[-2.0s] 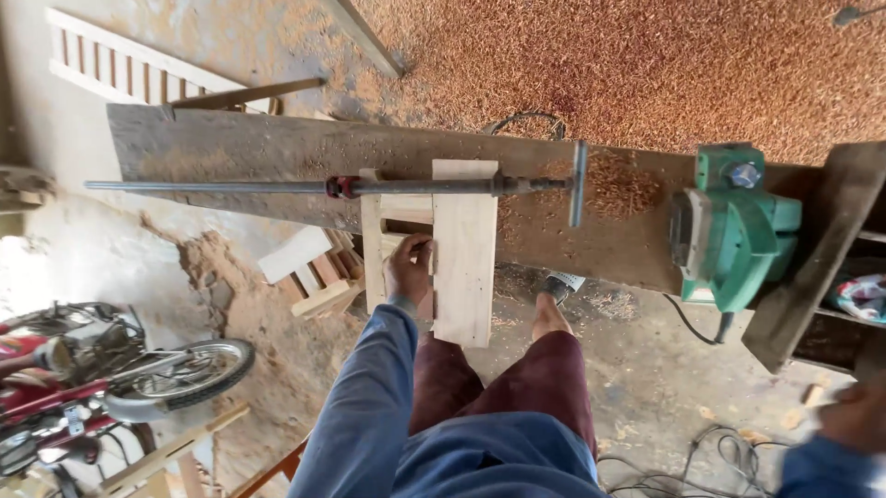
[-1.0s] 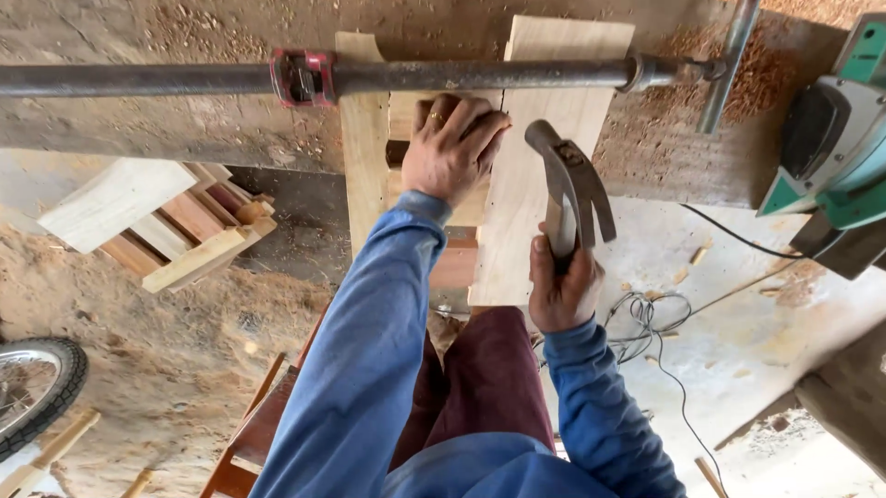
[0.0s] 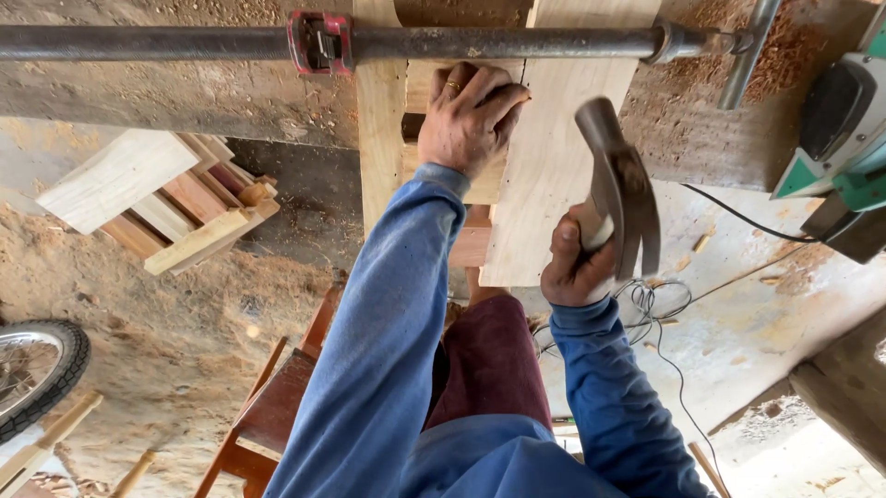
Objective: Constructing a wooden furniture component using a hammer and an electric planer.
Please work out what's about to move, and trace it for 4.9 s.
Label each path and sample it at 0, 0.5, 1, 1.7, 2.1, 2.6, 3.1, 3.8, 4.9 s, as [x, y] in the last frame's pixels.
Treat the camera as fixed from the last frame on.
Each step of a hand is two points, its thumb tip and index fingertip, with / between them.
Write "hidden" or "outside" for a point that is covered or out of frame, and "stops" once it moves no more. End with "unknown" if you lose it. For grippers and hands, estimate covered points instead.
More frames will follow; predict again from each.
claw hammer: [606, 208] [590, 200] [567, 168] [620, 263] [634, 276] [587, 214] [549, 157] [613, 250] [642, 174]
left hand: [519, 107]/[524, 97] [509, 98]/[518, 85] [501, 106]/[514, 95] stops
right hand: [568, 222]/[575, 210] [558, 225]/[560, 219] [544, 204]/[560, 200] [574, 250]/[579, 232] [580, 251]/[583, 233] [557, 236]/[556, 227] [529, 194]/[541, 198] [572, 229]/[568, 226] [616, 200]/[648, 203]

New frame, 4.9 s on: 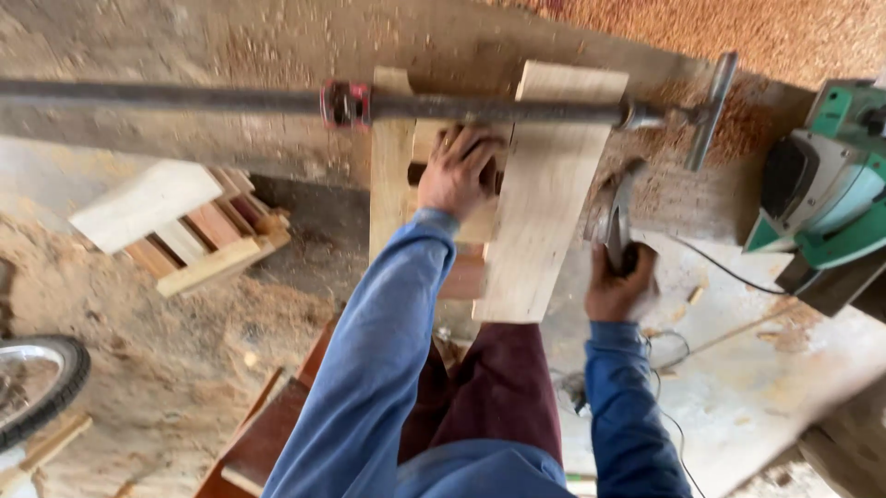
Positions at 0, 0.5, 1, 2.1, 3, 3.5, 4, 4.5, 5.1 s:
claw hammer: [617, 221] [655, 216] stops
long pipe clamp with red jaw: [347, 104] [356, 127] [330, 147] [358, 132] [361, 142] [374, 140] [370, 134] [369, 137] [360, 141]
left hand: [491, 161]/[501, 145] [372, 127]/[336, 134] [236, 111]/[274, 120] [257, 106]/[278, 115] [272, 114]/[302, 124] [288, 104]/[313, 119] [279, 104]/[306, 115] [275, 105]/[302, 114] [259, 108]/[271, 117]
right hand: [596, 243]/[626, 247] [734, 98]/[725, 110] [704, 85]/[693, 108] [750, 67]/[746, 98] [690, 127]/[676, 147] [709, 246]/[709, 240] [815, 151]/[776, 150] [756, 155]/[742, 159] [741, 147]/[730, 142]

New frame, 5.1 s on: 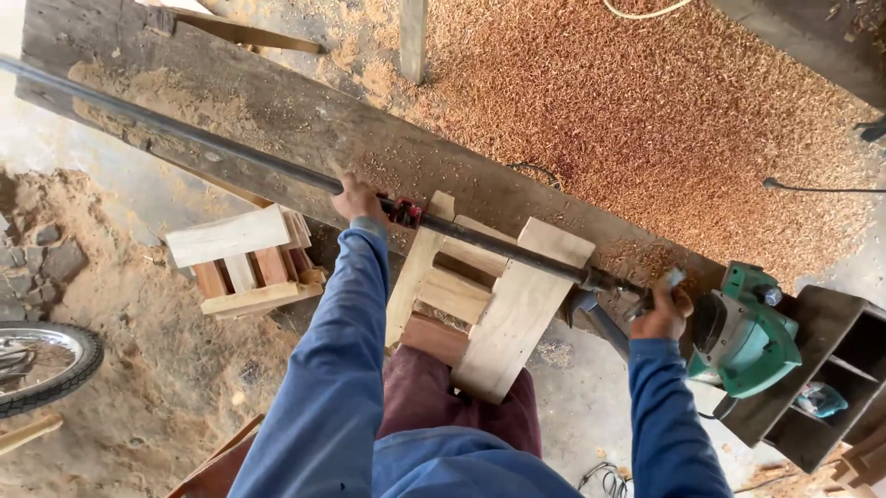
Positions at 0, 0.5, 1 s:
long pipe clamp with red jaw: [401, 212] [374, 207] [404, 138]
left hand: [343, 173]/[348, 181] [318, 134]/[324, 153] [397, 90]/[400, 103]
right hand: [669, 284]/[666, 281] [681, 412]/[624, 383] unknown

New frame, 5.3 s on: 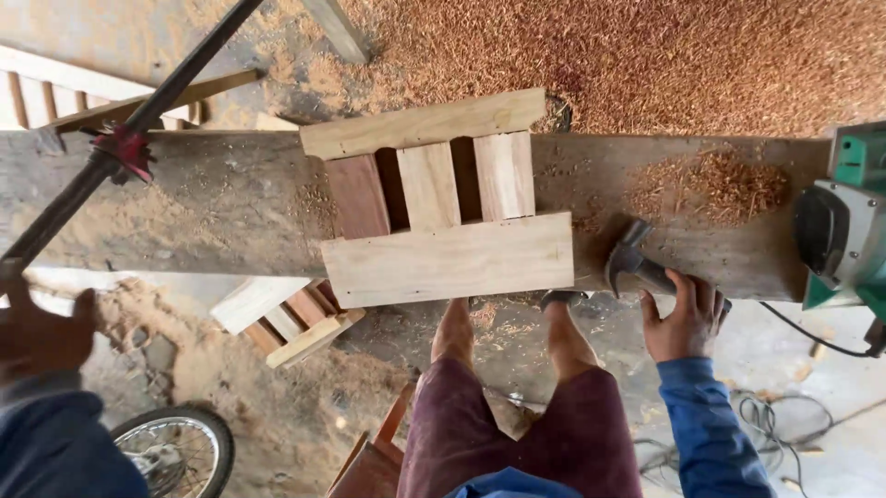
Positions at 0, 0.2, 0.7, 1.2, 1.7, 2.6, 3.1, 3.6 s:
claw hammer: [659, 274] [638, 282] [741, 467] [747, 467] [708, 453] [706, 431] [698, 459] [746, 480]
left hand: [107, 302]/[40, 287] [248, 298]/[213, 269] outside outside outside outside outside unknown
right hand: [642, 294]/[669, 273] [638, 303]/[651, 277] [735, 492]/[735, 471] [747, 477]/[730, 463] [706, 452]/[684, 455] [705, 429]/[687, 437] [699, 454]/[678, 461] [741, 476]/[725, 483]

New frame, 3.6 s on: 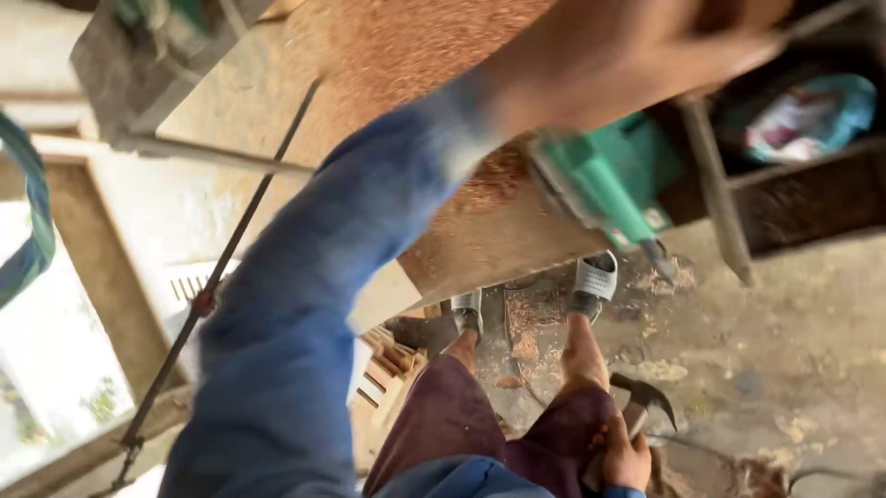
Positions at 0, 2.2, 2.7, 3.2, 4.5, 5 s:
claw hammer: [631, 418] [358, 282] [367, 273] [351, 282] [355, 290] [343, 289]
right hand: [619, 413]/[612, 423] [356, 294]/[364, 284] [366, 285]/[369, 269] [348, 295]/[359, 287] [350, 299]/[355, 280] [343, 302]/[346, 283]

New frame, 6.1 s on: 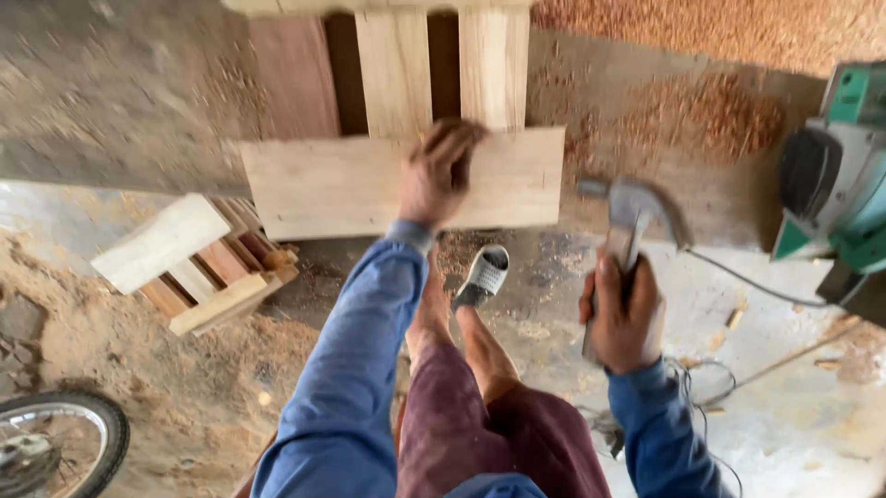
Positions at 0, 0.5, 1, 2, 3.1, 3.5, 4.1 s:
claw hammer: [620, 256] [586, 208] [510, 198] [558, 260] [764, 214] stops
green electric planer: [835, 173] [835, 173] [835, 173] [835, 173] outside outside outside
thin metal nail punch: hidden [286, 93] [276, 176] hidden hidden hidden hidden
left hand: [470, 136]/[480, 131] [293, 104]/[293, 91] [281, 175]/[283, 171] [255, 189]/[246, 175] [557, 236]/[548, 204] [688, 173]/[649, 138] [661, 301]/[669, 256]
right hand: [604, 262]/[595, 262] [577, 234]/[573, 227] [510, 228]/[510, 221] [549, 285]/[570, 268] [885, 192]/outside [883, 177]/[879, 161] [841, 307]/[781, 289]

